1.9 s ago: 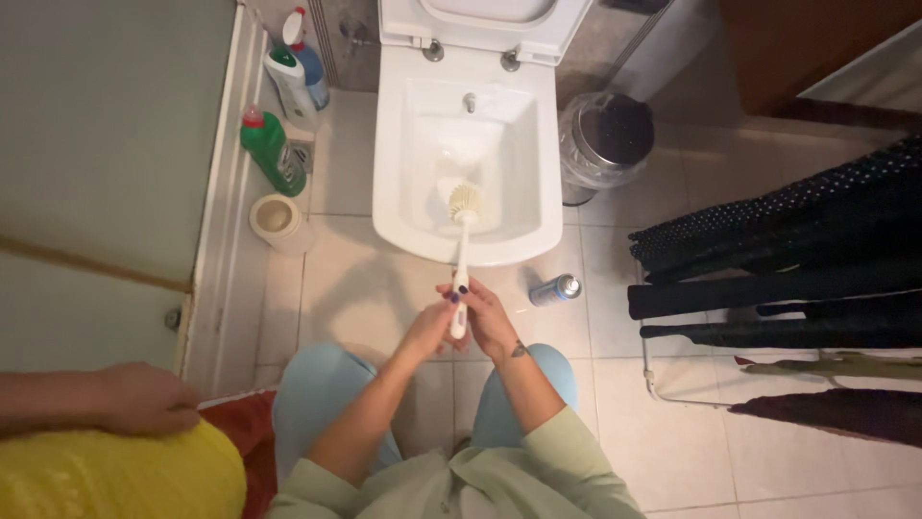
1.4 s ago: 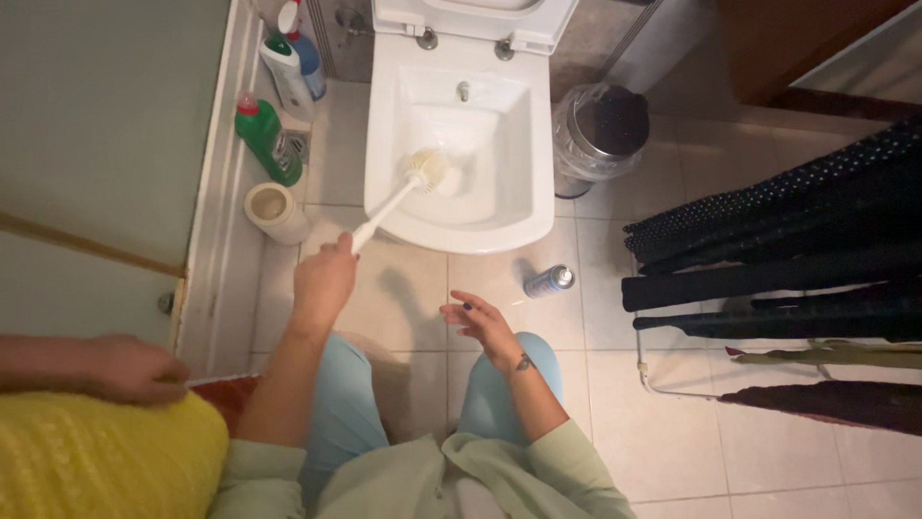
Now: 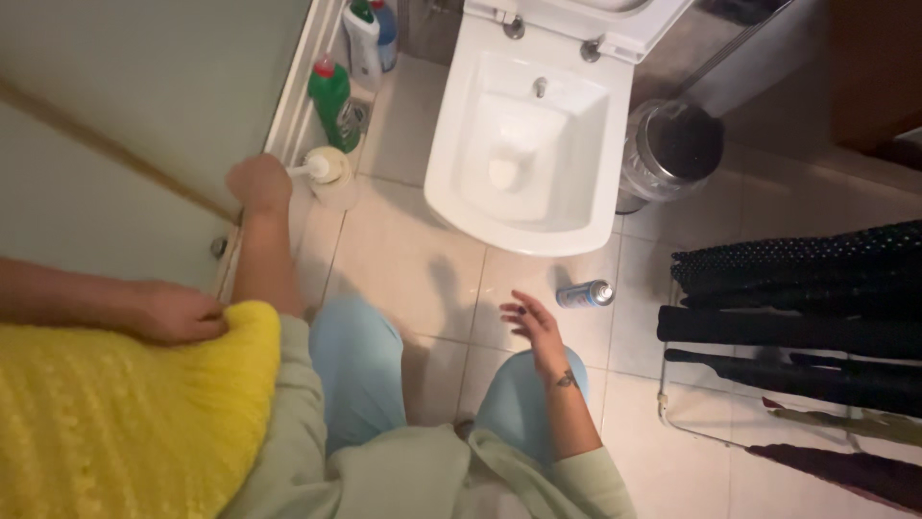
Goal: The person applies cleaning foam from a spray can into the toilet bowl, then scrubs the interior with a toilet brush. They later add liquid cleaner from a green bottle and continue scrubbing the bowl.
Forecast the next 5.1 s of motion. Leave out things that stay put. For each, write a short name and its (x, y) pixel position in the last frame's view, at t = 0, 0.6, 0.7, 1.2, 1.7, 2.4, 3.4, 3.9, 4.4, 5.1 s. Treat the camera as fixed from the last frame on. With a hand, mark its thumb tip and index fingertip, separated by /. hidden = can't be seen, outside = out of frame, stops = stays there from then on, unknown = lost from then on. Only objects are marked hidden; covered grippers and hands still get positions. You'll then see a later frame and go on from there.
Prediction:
white toilet brush: (300, 170) (300, 132) stops
green cleaner bottle: (334, 108) (334, 108) (334, 108) (338, 107) (368, 140) (451, 324) (537, 304) (601, 198) (544, 134) (622, 93)
clear plastic bottle cap: (324, 66) (327, 62) (328, 61) (330, 58) (352, 82) (456, 285) hidden hidden hidden (447, 162)
left hand: (269, 168)/(272, 173) (325, 51)/(300, 24) (329, 57)/(288, 30) (343, 94)/(315, 83) (357, 126)/(337, 102) (411, 298)/(442, 242) (527, 183)/(491, 192) (440, 177)/(432, 156) (466, 178)/(461, 147) (454, 182)/(445, 162)
right hand: (520, 309)/(514, 290) (462, 227)/(501, 177) (459, 231)/(503, 180) (457, 233)/(506, 182) (455, 226)/(503, 177) (475, 342)/(412, 320) (522, 325)/(554, 295) (590, 183)/(594, 179) (531, 142)/(556, 122) (583, 101)/(581, 85)

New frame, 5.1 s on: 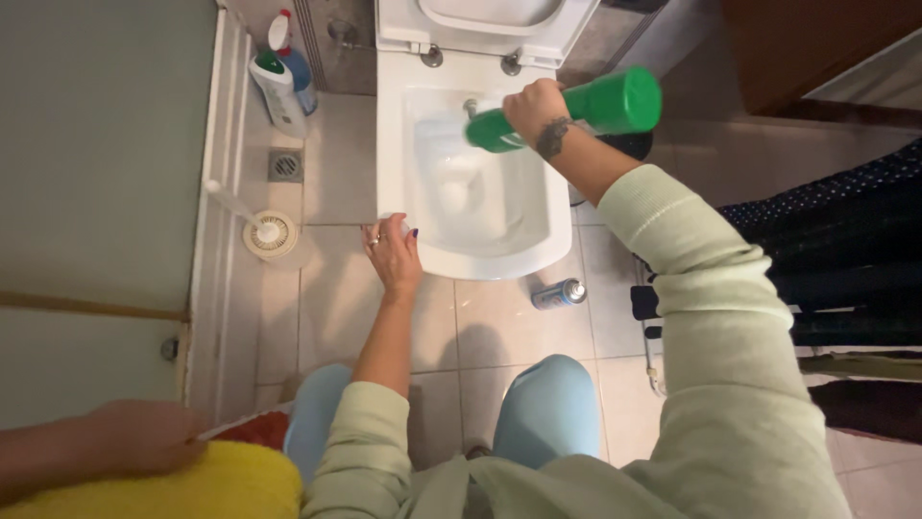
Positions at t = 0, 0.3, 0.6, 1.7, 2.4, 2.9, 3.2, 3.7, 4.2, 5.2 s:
white toilet brush: (242, 212) (242, 212) (242, 212) (242, 212) (242, 212) (242, 212) (242, 212) (242, 212) (242, 212) (495, 199)
green cleaner bottle: (565, 114) (587, 174) (595, 247) (553, 253) (483, 288) (434, 336) (357, 299) (291, 344) (264, 305) (264, 305)
clear plastic bottle cap: (406, 229) (406, 227) (396, 223) (549, 161) (437, 258) (373, 312) (327, 282) hidden hidden (236, 301)
left hand: (415, 231)/(402, 214) (414, 233)/(402, 217) (409, 232)/(397, 213) (561, 148)/(538, 169) (460, 231)/(445, 244) (430, 360)/(411, 306) (366, 307)/(333, 280) (239, 231)/(335, 269) (236, 205)/(173, 200) (529, 253)/(548, 234)
right hand: (528, 128)/(524, 112) (562, 205)/(559, 171) (600, 234)/(592, 226) (549, 276)/(588, 246) (490, 325)/(514, 279) (443, 374)/(438, 319) (454, 354)/(453, 307) (560, 396)/(561, 365) (570, 399)/(569, 371) (512, 188)/(489, 179)

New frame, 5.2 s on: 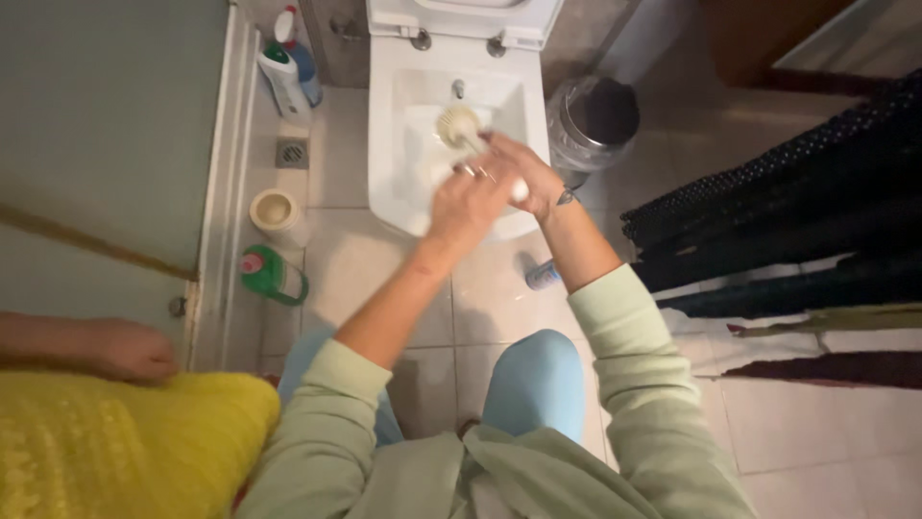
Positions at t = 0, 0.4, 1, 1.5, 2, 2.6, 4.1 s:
white toilet brush: (480, 150) (490, 189) (464, 169) (462, 162) (455, 183) (443, 146) (508, 155)
left hand: (505, 185)/(519, 162) (387, 174)/(357, 160) (382, 167)/(353, 144) stops
right hand: (495, 138)/(475, 134) (525, 210)/(515, 195) (480, 165)/(482, 167) (498, 185)/(481, 170) (491, 192)/(471, 180) (467, 174)/(456, 156) (518, 171)/(520, 171)

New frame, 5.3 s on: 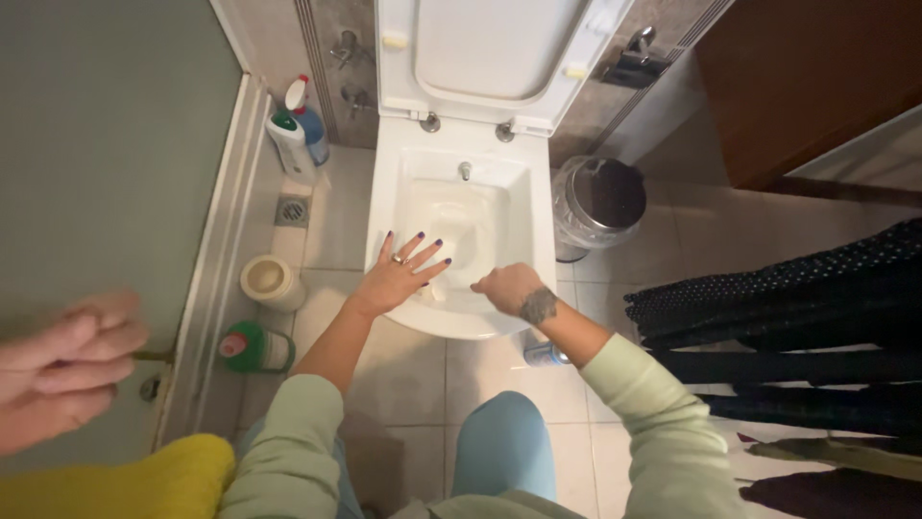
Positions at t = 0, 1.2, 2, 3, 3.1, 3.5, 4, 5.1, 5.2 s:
white toilet brush: (464, 288) (461, 232) (458, 224) (517, 249) (535, 212) (530, 212) (495, 252) (493, 285) (520, 270)
left hand: (422, 281)/(446, 260) (423, 280)/(433, 240) (426, 281)/(430, 237) (426, 282)/(427, 235) (426, 284)/(428, 238) (429, 280)/(434, 246) (428, 275)/(432, 250) (429, 274)/(432, 235) (429, 274)/(432, 237)
right hand: (493, 286)/(474, 288) (461, 250)/(461, 233) (455, 239)/(455, 222) (555, 269)/(531, 253) (562, 241)/(543, 222) (545, 234)/(542, 224) (512, 249)/(512, 253) (516, 278)/(499, 274) (523, 262)/(516, 260)

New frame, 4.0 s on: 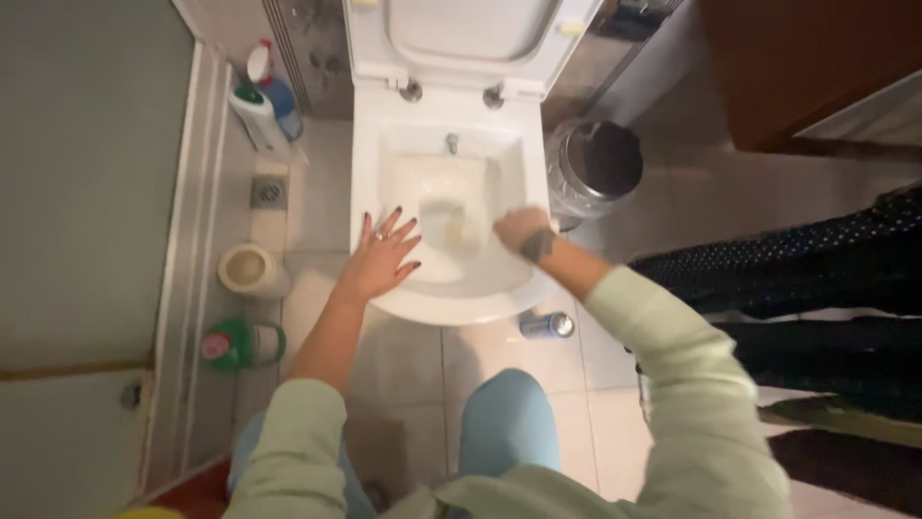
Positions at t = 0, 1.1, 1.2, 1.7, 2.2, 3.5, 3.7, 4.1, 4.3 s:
white toilet brush: (487, 231) (486, 267) (514, 249) (515, 244) (466, 213) (459, 255) (474, 264) (511, 188) (481, 219)
left hand: (418, 260)/(420, 235) (419, 260)/(419, 219) (419, 260)/(419, 221) (421, 260)/(419, 219) stops
right hand: (504, 227)/(504, 230) (510, 258)/(492, 255) (516, 241)/(509, 239) (524, 249)/(525, 249) (469, 213)/(469, 209) (496, 271)/(472, 256) (515, 267)/(487, 260) (526, 196)/(528, 199) (499, 219)/(505, 223)

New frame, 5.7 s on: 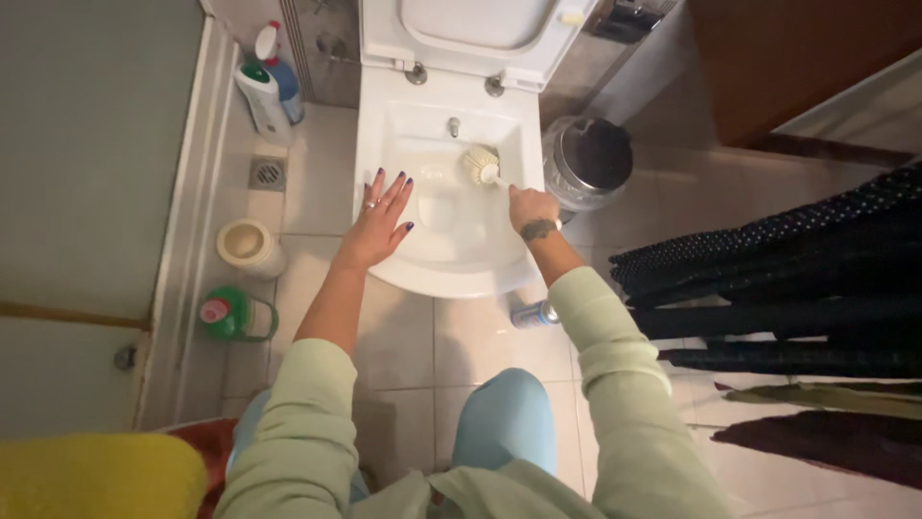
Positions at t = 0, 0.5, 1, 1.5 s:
white toilet brush: (506, 186) (509, 266) (510, 262) (344, 179)
left hand: (413, 230)/(413, 188) (415, 231)/(414, 191) (427, 265)/(409, 226) (428, 264)/(428, 249)
right hand: (520, 198)/(518, 196) (533, 301)/(523, 275) (529, 295)/(522, 274) (396, 194)/(377, 179)

